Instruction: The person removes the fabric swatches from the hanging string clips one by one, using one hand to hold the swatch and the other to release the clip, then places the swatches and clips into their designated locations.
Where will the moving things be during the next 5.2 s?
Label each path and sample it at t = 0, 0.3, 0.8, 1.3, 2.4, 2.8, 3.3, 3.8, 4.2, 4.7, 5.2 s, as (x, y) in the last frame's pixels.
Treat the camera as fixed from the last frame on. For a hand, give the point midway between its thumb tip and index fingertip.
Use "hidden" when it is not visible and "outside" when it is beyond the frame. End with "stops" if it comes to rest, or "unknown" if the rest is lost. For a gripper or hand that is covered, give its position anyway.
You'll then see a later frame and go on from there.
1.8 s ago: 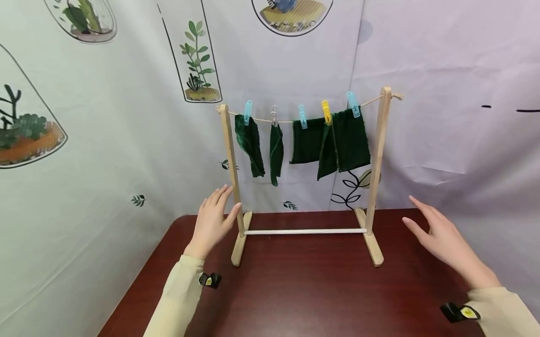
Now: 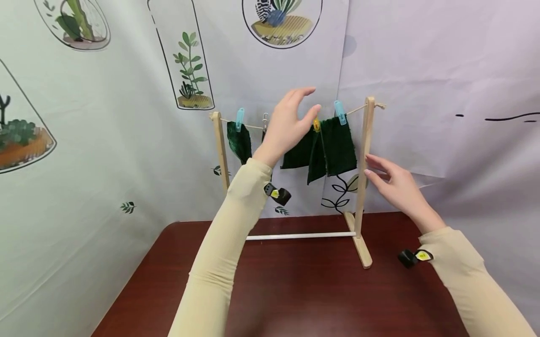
left hand: (316, 96) (338, 98) (343, 103) (342, 102) (343, 108) (343, 108) (343, 107) (344, 108) (345, 108) (343, 108) (337, 100)
right hand: (365, 164) (361, 160) (356, 158) (349, 154) (345, 156) (351, 150) (354, 141) (350, 143) stops

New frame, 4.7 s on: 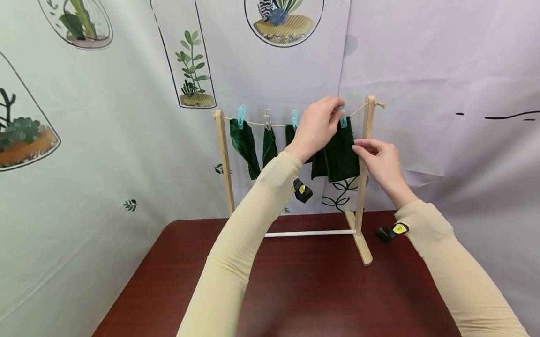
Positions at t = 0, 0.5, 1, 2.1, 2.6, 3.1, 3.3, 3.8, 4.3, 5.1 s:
light blue clothespin: (343, 116) (339, 111) (329, 107) (267, 119) (244, 140) (225, 164) (220, 172) (212, 191) (208, 207) (206, 245)
dark green fabric swatch: (342, 151) (342, 151) (342, 153) (371, 193) (384, 210) (396, 221) (397, 220) (395, 222) (393, 230) (383, 247)
left hand: (344, 107) (338, 99) (325, 95) (258, 109) (235, 131) (215, 154) (211, 162) (207, 181) (204, 200) (203, 236)
right hand: (352, 143) (352, 144) (352, 152) (371, 175) (385, 190) (401, 200) (403, 200) (403, 205) (399, 216) (387, 236)

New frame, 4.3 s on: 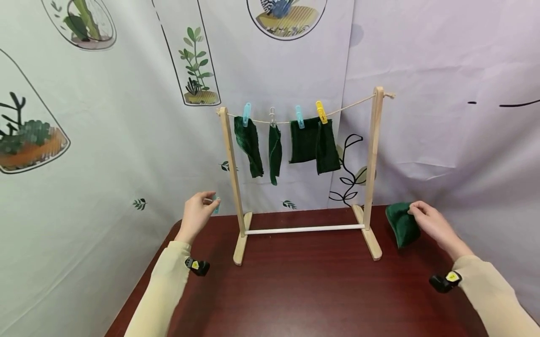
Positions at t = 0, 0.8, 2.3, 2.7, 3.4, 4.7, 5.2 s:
light blue clothespin: (216, 204) (215, 242) (225, 253) (225, 253) (229, 253) (227, 255) (227, 257)
dark green fabric swatch: (402, 224) (393, 241) (391, 243) (390, 244) (387, 248) stops
left hand: (212, 197) (211, 233) (223, 245) (224, 246) (226, 247) (225, 244) (224, 217)
right hand: (409, 209) (397, 230) (391, 225) (385, 229) (376, 232) (381, 229) (388, 204)

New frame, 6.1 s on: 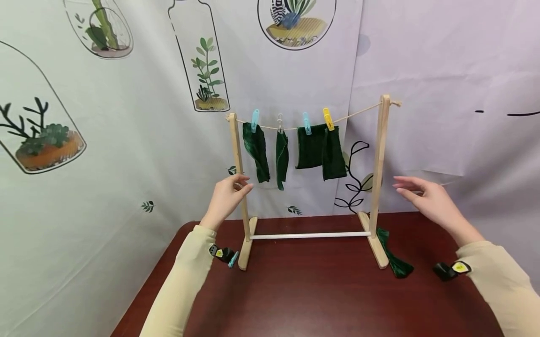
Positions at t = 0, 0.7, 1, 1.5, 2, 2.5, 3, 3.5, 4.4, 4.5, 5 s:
left hand: (247, 183) (284, 158) (299, 148) (318, 132) (325, 117) (328, 111) stops
right hand: (396, 185) (376, 176) (368, 170) (356, 161) (349, 147) (344, 146) (335, 143) (331, 142) (333, 141) (333, 142) (337, 141)

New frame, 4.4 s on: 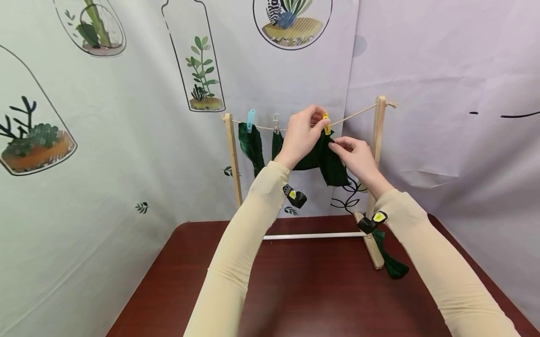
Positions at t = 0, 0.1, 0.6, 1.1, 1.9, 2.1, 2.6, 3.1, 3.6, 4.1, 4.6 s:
yellow clothespin: (327, 124) (327, 124) (327, 119) (327, 116) (304, 142) (291, 148) (251, 156) (220, 179) (205, 213) (203, 237) (202, 252)
dark green fabric swatch: (332, 160) (332, 160) (334, 159) (345, 170) (372, 187) (381, 191) (412, 204) (438, 219) (437, 234) (431, 245) (420, 252)
left hand: (327, 116) (327, 116) (326, 112) (325, 109) (302, 136) (288, 143) (245, 149) (214, 174) (199, 205) (197, 231) (194, 248)
right hand: (329, 142) (329, 142) (333, 142) (338, 146) (364, 164) (374, 168) (403, 181) (434, 195) (433, 211) (425, 223) (416, 230)

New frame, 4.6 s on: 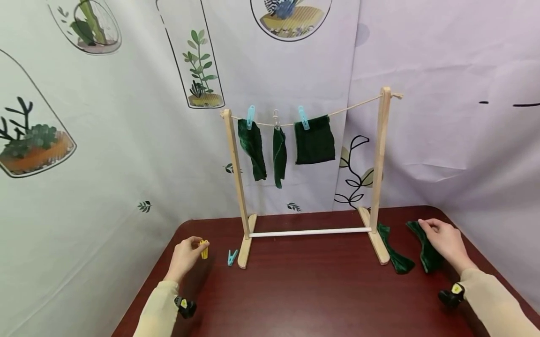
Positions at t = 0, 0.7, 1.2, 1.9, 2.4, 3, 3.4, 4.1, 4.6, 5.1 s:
yellow clothespin: (205, 250) (207, 260) (210, 260) (212, 260) stops
dark green fabric swatch: (427, 247) (421, 251) (418, 251) (421, 252) (418, 253) (419, 252) (419, 250) (415, 251) (418, 256) (418, 256)
left hand: (198, 246) (201, 256) (205, 255) (208, 255) (209, 255) (212, 255) stops
right hand: (422, 225) (411, 231) (411, 234) (423, 238) (420, 251) (417, 242) (412, 237) (400, 248) (396, 247) (389, 243)

